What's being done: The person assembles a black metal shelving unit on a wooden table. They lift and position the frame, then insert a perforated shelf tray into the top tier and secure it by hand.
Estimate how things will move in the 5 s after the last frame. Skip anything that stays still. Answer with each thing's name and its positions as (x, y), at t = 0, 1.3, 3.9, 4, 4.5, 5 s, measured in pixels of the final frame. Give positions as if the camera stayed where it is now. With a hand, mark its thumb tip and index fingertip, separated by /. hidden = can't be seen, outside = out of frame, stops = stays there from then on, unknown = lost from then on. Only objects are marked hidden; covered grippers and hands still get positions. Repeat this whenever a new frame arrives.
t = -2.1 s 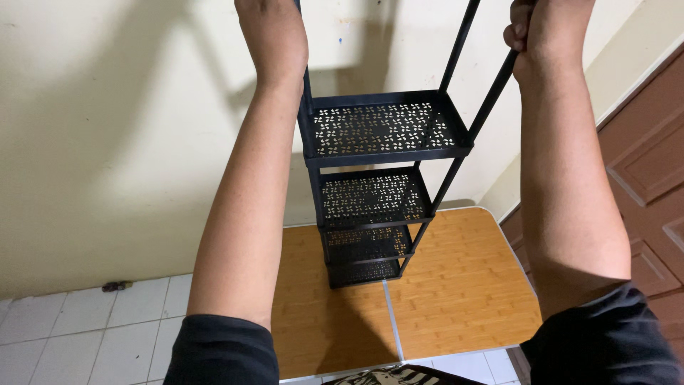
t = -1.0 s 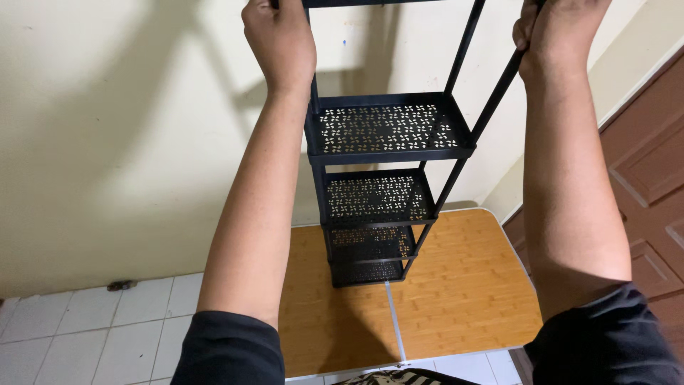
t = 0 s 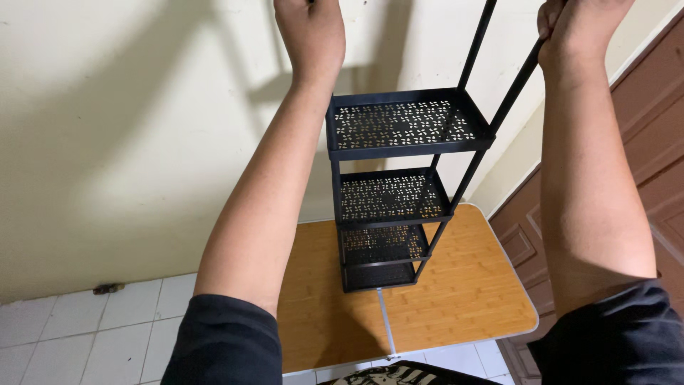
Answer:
black tiered shelving unit: (398, 176) (399, 182) (372, 267) stops
black perforated shelf tray: hidden hidden hidden hidden (264, 48) (253, 78)
left hand: outside/(320, 15) outside (186, 19)/(202, 23) (162, 24)/(181, 27) (105, 43)/(141, 63) (115, 94)/(126, 75)
right hand: outside/(570, 5) outside outside outside/(421, 6) (384, 12)/(368, 18) (363, 67)/(353, 38)

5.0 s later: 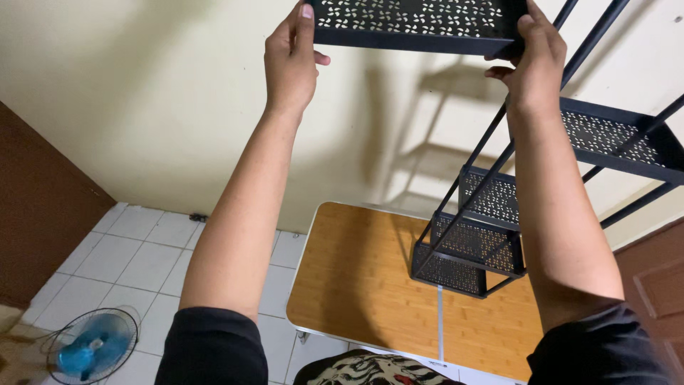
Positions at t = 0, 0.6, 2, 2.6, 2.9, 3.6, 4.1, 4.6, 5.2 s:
black perforated shelf tray: (415, 19) (380, 111) (383, 170) (383, 173) (387, 180) (397, 197) (391, 252) stops
left hand: (306, 10)/outside (299, 133)/(298, 114) (328, 188)/(325, 176) (330, 189)/(324, 177) (334, 193)/(331, 181) (346, 207)/(345, 194) (355, 211)/(348, 195) (378, 194)/(375, 180) (457, 161)/(461, 144)
right hand: (526, 24)/outside (458, 142)/(461, 125) (430, 204)/(442, 181) (426, 207)/(438, 184) (428, 216)/(442, 193) (436, 233)/(451, 212) (443, 237)/(458, 215) (473, 230)/(478, 214) (548, 164)/(582, 138)

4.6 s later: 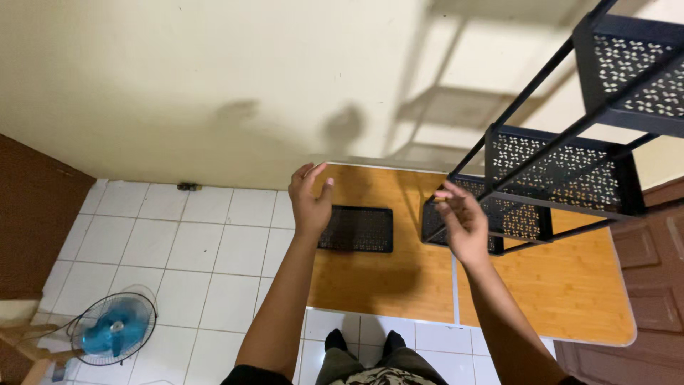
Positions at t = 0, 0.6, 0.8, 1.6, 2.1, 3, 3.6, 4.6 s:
black tiered shelving unit: (566, 158) (566, 158) (566, 158) (478, 134) (509, 131) (589, 147) (592, 137) (601, 127)
left hand: (331, 183)/(324, 167) (415, 139)/(417, 116) (460, 103)/(455, 58) (496, 37)/(492, 22) (506, 29)/(468, 47) (480, 42)/(456, 52) (508, 42)/(490, 36) (494, 41)/(472, 43)
right hand: (443, 207)/(447, 186) (529, 131)/(570, 91) (474, 124)/(496, 86) (463, 108)/(460, 89) (453, 107)/(455, 88) (446, 116)/(451, 95) (461, 108)/(460, 96) (448, 113)/(459, 94)

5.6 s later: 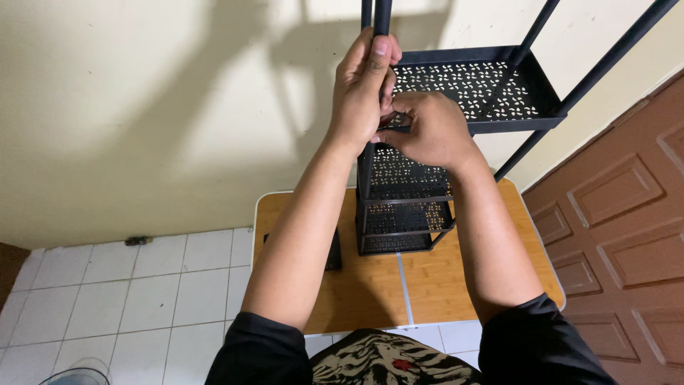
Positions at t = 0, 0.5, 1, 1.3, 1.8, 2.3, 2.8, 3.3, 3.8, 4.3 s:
left hand: (383, 46)/(398, 58) (417, 56)/(382, 84) (414, 64)/(380, 87) (408, 75)/(376, 86) (378, 46)/(389, 61) (380, 42)/(393, 37) (382, 53)/(385, 65) (399, 59)/(371, 70) (388, 73)/(363, 72) (380, 78)/(356, 72)
right hand: (376, 141)/(381, 119) (374, 143)/(383, 121) (371, 143)/(384, 123) (372, 144)/(385, 124) (373, 138)/(382, 117) (372, 131)/(376, 113) (380, 130)/(380, 114) (364, 135)/(374, 114) stops

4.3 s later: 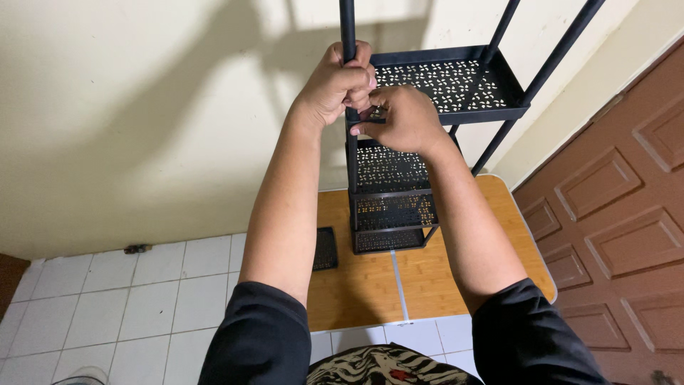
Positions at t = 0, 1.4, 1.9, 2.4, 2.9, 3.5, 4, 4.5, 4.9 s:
left hand: (369, 79)/(345, 73) (387, 53)/(358, 64) (390, 62)/(353, 63) (357, 33)/(369, 52) (384, 42)/(362, 74) (386, 62)/(356, 75) (352, 36)/(365, 56) (353, 40)/(371, 59) (375, 42)/(368, 70)

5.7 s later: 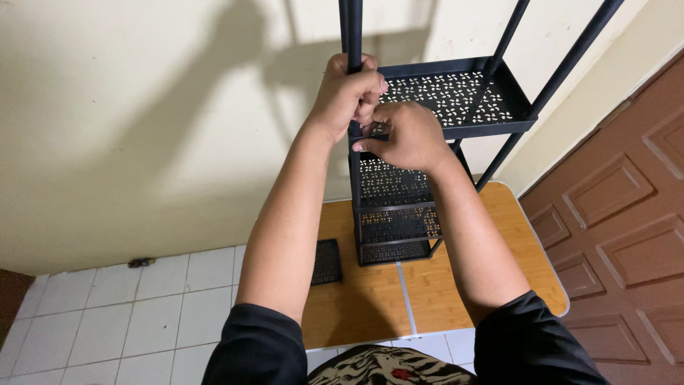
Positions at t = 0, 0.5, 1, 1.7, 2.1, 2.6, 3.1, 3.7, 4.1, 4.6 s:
left hand: (380, 81)/(358, 91) (376, 63)/(359, 83) (355, 57)/(372, 72) (369, 61)/(364, 82) (384, 72)/(357, 86) (380, 84)/(350, 89) (347, 61)/(361, 72) (353, 63)/(371, 64) (376, 64)/(359, 90) (378, 77)/(352, 94)

